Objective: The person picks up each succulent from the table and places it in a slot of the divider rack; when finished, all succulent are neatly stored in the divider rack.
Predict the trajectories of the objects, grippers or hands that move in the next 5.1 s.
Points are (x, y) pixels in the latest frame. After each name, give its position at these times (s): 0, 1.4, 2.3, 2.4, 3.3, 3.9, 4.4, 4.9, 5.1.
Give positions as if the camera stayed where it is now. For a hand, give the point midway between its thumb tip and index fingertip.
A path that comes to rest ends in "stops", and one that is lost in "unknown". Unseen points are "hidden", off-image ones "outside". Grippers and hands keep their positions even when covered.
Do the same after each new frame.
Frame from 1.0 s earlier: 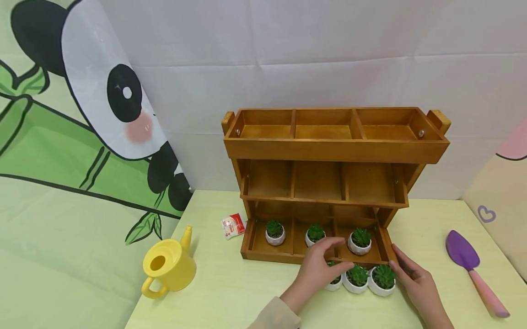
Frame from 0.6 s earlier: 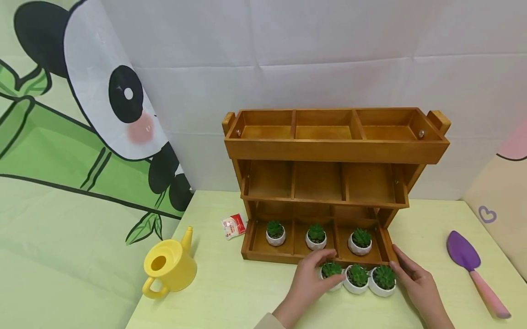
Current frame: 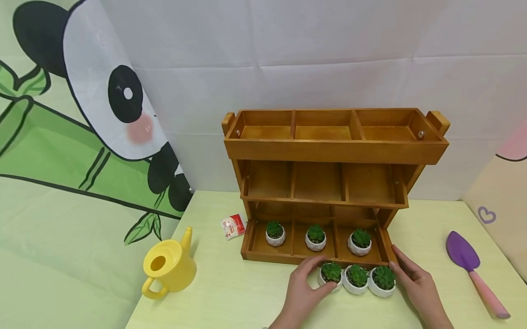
green succulent in white pot: (330, 275) (331, 277) (331, 277) (330, 277) (329, 272) (330, 259) (341, 242) (357, 222) (362, 213)
left hand: (323, 268) (325, 273) (325, 274) (326, 273) (324, 267) (324, 255) (336, 238) (351, 219) (356, 211)

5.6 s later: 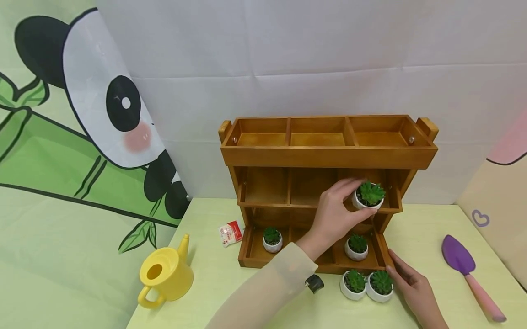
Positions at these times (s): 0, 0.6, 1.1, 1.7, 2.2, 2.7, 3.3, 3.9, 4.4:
green succulent in white pot: (369, 196) (375, 186) (378, 185) (374, 186) (374, 188) (374, 192) stops
left hand: (363, 195) (369, 182) (371, 183) (366, 186) (366, 183) (365, 186) (359, 192) (352, 214) (347, 242)

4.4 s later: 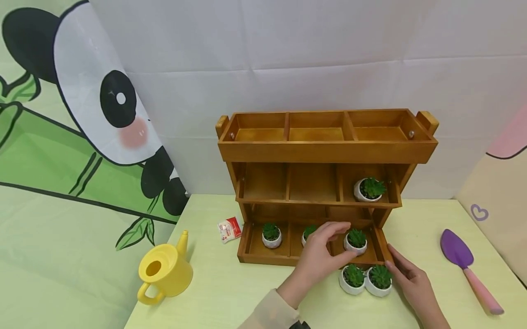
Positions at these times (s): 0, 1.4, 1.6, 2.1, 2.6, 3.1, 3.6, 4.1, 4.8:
green succulent in white pot: (352, 279) (352, 279) (352, 278) (354, 280) (354, 280) (353, 280) (352, 280) (342, 263) (331, 232)
left hand: (346, 237) (341, 277) (344, 277) (347, 279) (349, 279) (348, 280) (347, 277) (336, 261) (325, 229)

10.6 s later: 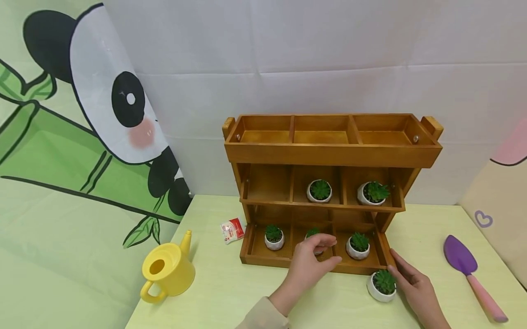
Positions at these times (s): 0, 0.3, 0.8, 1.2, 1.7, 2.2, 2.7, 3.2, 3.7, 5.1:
green succulent in white pot: (383, 285) (383, 285) (383, 285) (383, 285) (382, 285) (383, 285) (383, 286) (387, 288) (386, 288) (366, 282)
left hand: (331, 247) (340, 262) (358, 282) (365, 284) (370, 284) (373, 286) (376, 286) (380, 288) (380, 287) (359, 279)

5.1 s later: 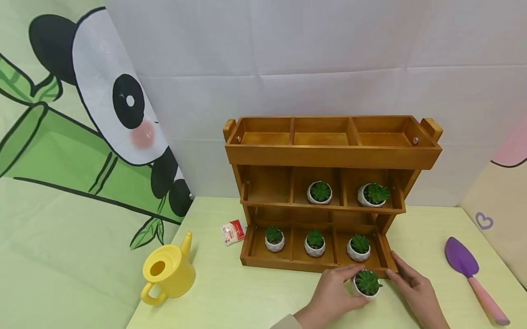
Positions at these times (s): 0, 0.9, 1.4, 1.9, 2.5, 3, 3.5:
green succulent in white pot: (366, 284) (333, 247) (308, 221) (284, 195) (271, 186) stops
left hand: (360, 280) (327, 244) (302, 220) (277, 194) (267, 184) stops

